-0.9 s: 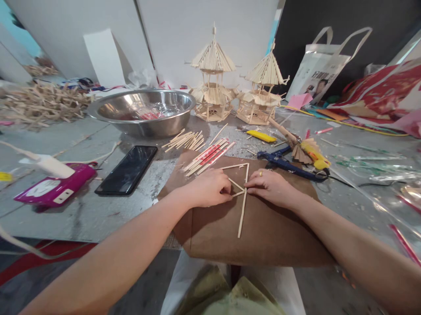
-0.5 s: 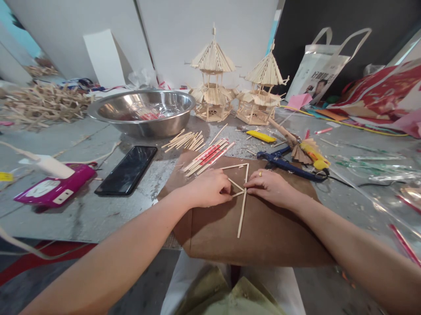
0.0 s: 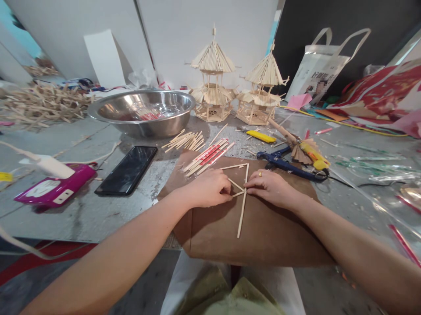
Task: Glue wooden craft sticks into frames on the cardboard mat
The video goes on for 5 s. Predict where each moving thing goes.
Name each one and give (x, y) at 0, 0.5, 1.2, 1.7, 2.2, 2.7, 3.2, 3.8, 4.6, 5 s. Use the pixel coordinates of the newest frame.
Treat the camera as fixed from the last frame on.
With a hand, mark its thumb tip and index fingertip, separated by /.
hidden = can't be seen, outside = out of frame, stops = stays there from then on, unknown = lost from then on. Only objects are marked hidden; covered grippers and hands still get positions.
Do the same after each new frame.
left hand: (231, 198)/(226, 199) (231, 198)/(226, 199) (231, 198)/(226, 199) (231, 198)/(226, 199) (234, 196)/(225, 196) (206, 160)/(206, 161) (190, 155)/(190, 152) (188, 153)/(188, 159) (180, 155)/(183, 154) (176, 153)/(179, 149)
right hand: (248, 190)/(243, 190) (247, 190)/(243, 189) (247, 190)/(243, 190) (247, 190)/(242, 190) (248, 191)/(243, 190) (253, 187)/(244, 186) (255, 183)/(249, 183) stops

